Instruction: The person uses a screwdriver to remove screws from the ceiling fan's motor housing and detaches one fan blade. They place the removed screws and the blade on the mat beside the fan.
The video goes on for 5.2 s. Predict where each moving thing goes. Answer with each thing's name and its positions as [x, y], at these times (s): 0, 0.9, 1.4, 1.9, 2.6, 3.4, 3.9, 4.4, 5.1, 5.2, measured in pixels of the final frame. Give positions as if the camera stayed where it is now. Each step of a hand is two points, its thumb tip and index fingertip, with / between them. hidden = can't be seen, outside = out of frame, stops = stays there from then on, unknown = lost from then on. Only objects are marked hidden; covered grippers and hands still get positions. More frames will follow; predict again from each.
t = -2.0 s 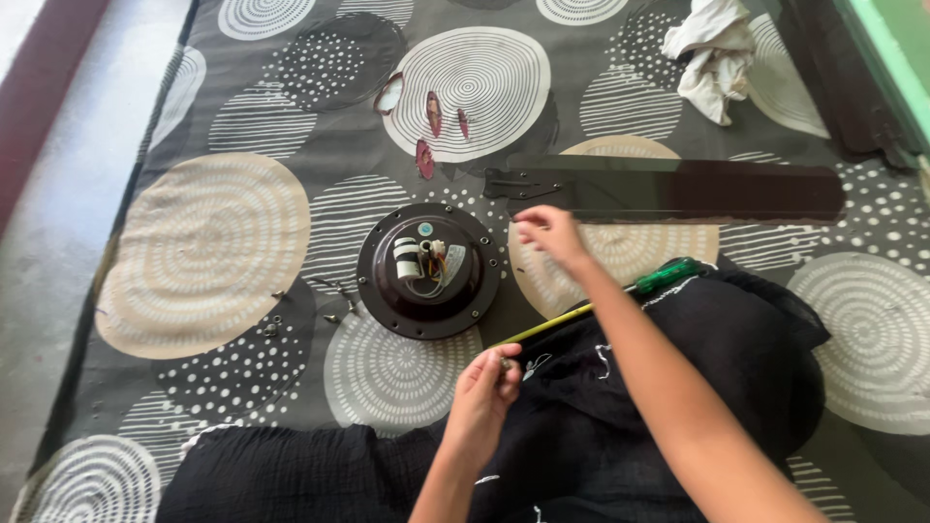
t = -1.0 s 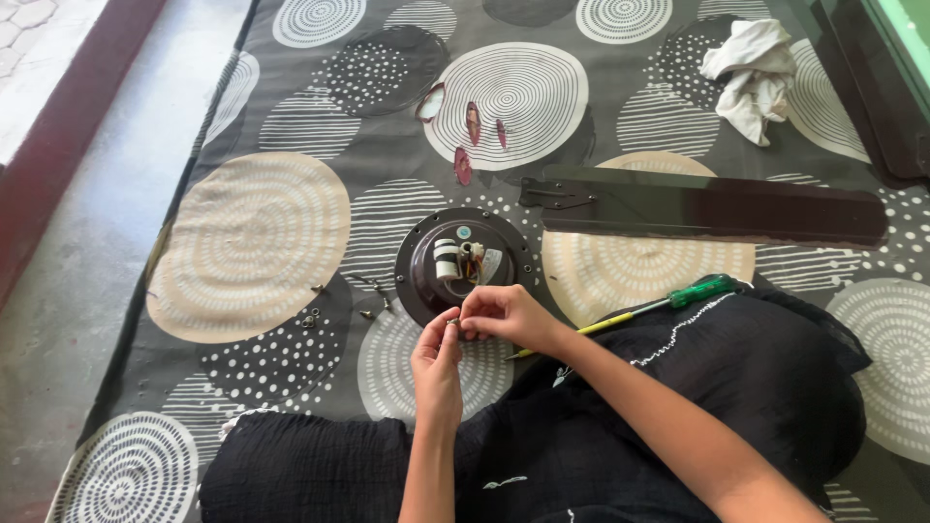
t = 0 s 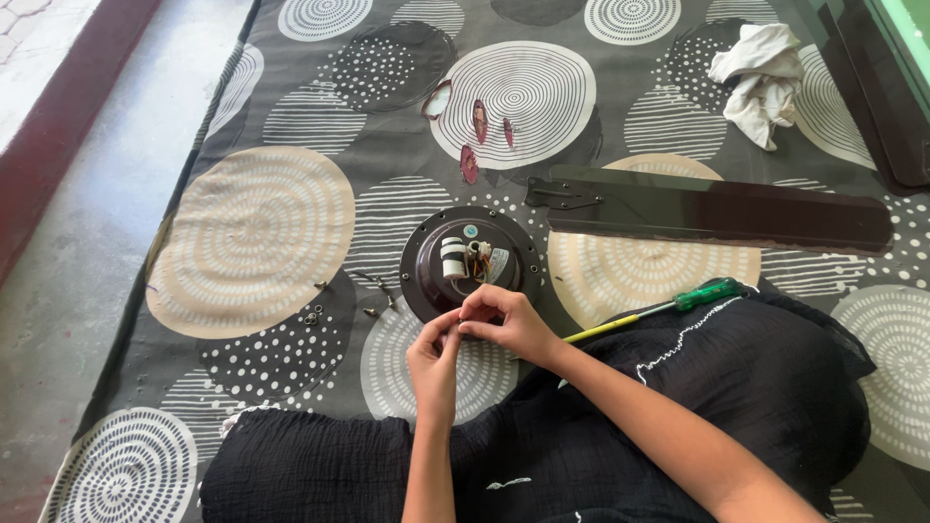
small metal screws and washers: [458, 323] [436, 317] [437, 330] [433, 330] [463, 313] [464, 318] [464, 321] [460, 322] [457, 337] hidden
left hand: [458, 326]/[462, 311] [423, 315]/[439, 307] [408, 323]/[428, 315] [417, 323]/[442, 322] [428, 320]/[440, 318] [454, 321]/[469, 328] [457, 328]/[466, 321] [457, 327]/[454, 323] [446, 333]/[461, 316] [443, 333]/[461, 317]
right hand: [464, 328]/[466, 316] [536, 261]/[546, 249] [541, 259]/[546, 260] [452, 344]/[451, 338] [470, 314]/[475, 306] [465, 330]/[468, 319] [470, 317]/[470, 315] [470, 318]/[463, 314] [460, 332]/[453, 322] [458, 333]/[453, 321]

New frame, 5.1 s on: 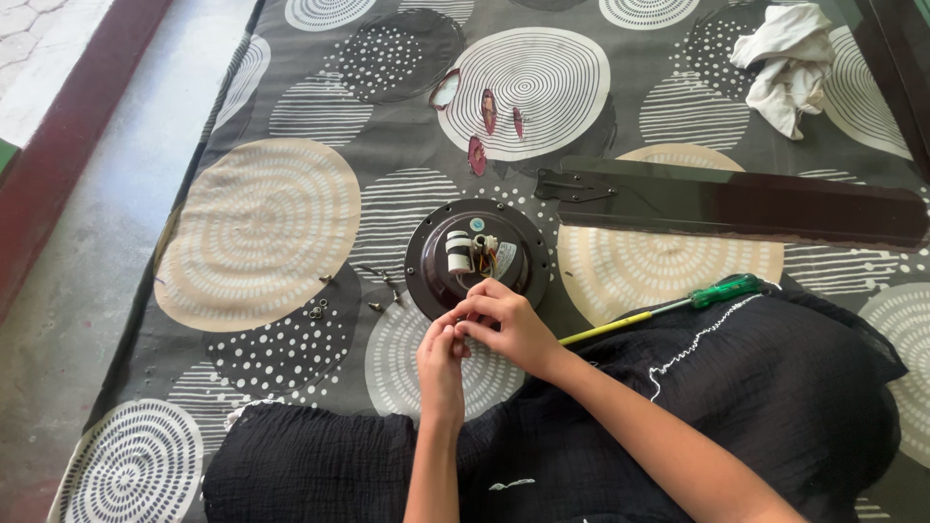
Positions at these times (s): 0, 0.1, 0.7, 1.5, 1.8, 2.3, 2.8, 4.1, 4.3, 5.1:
small metal screws and washers: [461, 331] hidden hidden hidden hidden hidden [455, 316] [318, 305] stops
left hand: [450, 327]/[466, 310] [448, 326]/[466, 311] [452, 332]/[466, 304] [469, 321]/[469, 307] [471, 321]/[465, 313] [476, 324]/[468, 314] [451, 318]/[451, 314] [321, 309]/[316, 300] [311, 310]/[307, 301] [312, 301]/[307, 296]
right hand: [463, 327]/[456, 316] [461, 327]/[456, 315] [473, 315]/[463, 301] [487, 298]/[479, 290] [479, 316]/[476, 307] [478, 319]/[473, 306] [469, 321]/[468, 313] [461, 345]/[463, 341] stops

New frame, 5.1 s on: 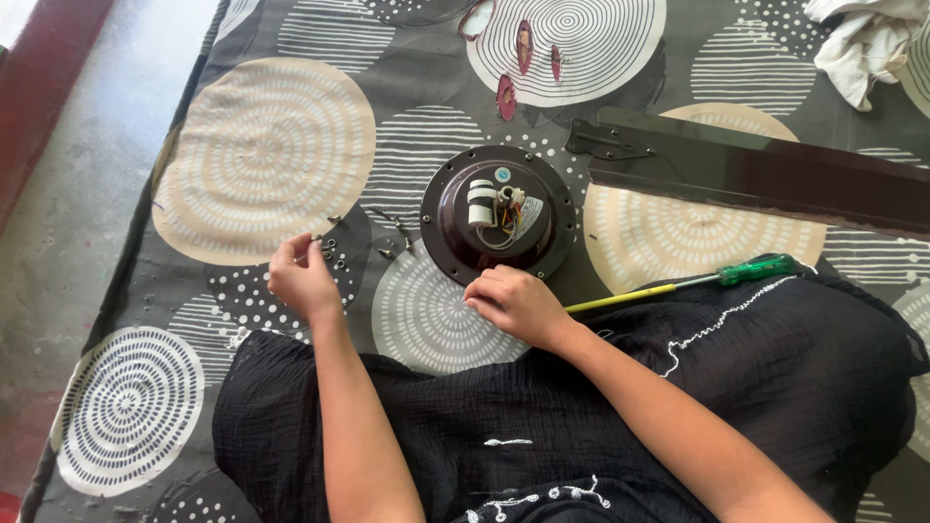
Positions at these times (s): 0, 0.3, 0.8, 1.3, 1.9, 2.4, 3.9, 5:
green-handled screwdriver with yellow shaft: [676, 286] [676, 286] [676, 286] [676, 286] [676, 286] [673, 284] [737, 152] [766, 214]
left hand: [316, 243]/[311, 237] [385, 232]/[379, 226] [393, 255]/[385, 247] [314, 253]/[312, 250] [328, 283]/[340, 261] [307, 264]/[305, 241] [553, 281]/[549, 278] [521, 294]/[521, 280]
right hand: [470, 304]/[472, 300] [467, 303]/[469, 299] [469, 300]/[468, 294] [460, 347]/[436, 311] [459, 353]/[442, 336] [562, 330]/[550, 316] [721, 150]/[720, 134] [591, 265]/[602, 262]

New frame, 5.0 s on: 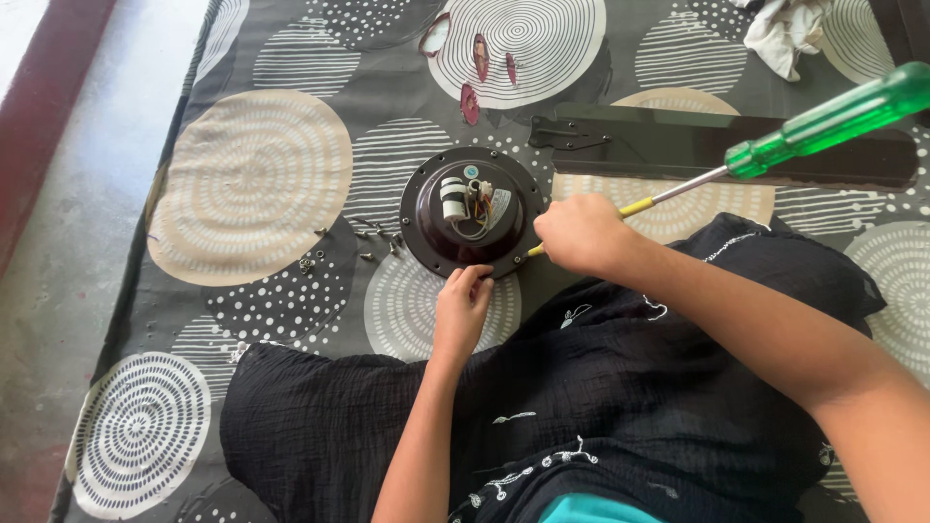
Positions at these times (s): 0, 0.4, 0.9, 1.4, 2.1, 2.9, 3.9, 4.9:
green-handled screwdriver with yellow shaft: [705, 179] [691, 189] [685, 187] [682, 188] [635, 141] [648, 158] [701, 216] [681, 238]
left hand: [490, 281]/[489, 268] [488, 281]/[487, 271] [485, 279]/[486, 272] [485, 279]/[485, 273] [787, 63]/[752, 45] [747, 89]/[699, 79] [483, 278]/[505, 277] [483, 276]/[511, 273]
right hand: [552, 246]/[563, 243] [552, 248]/[557, 246] [548, 248]/[551, 249] [545, 250]/[547, 249] [521, 278]/[527, 266] [777, 99]/[733, 48] outside/[835, 205] outside/[827, 208]

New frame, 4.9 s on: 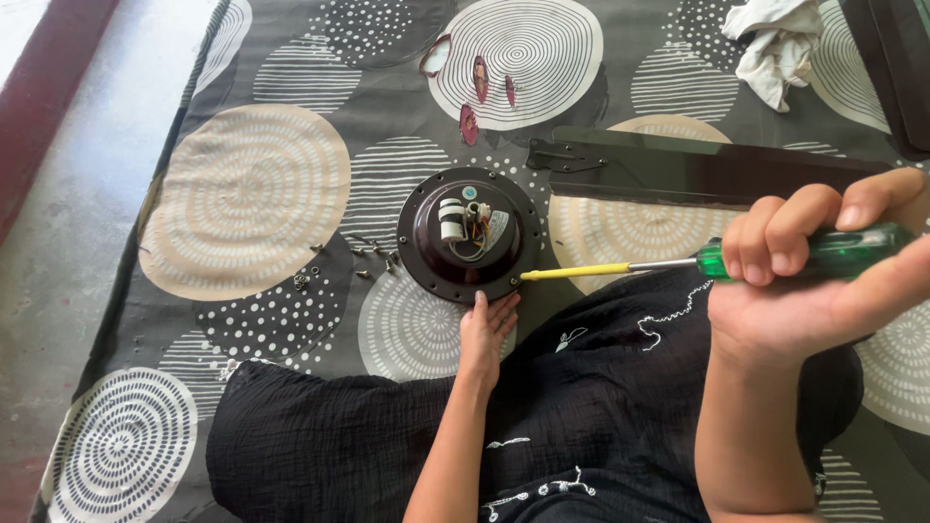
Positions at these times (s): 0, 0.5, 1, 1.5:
green-handled screwdriver with yellow shaft: [680, 263] [668, 261] [654, 253] [644, 246]
left hand: [477, 291]/[505, 289] [478, 291]/[507, 288] [479, 294]/[506, 290] [447, 294]/[501, 293]
right hand: outside/[828, 241] outside/[808, 230] [890, 225]/[785, 208] [839, 198]/[748, 198]

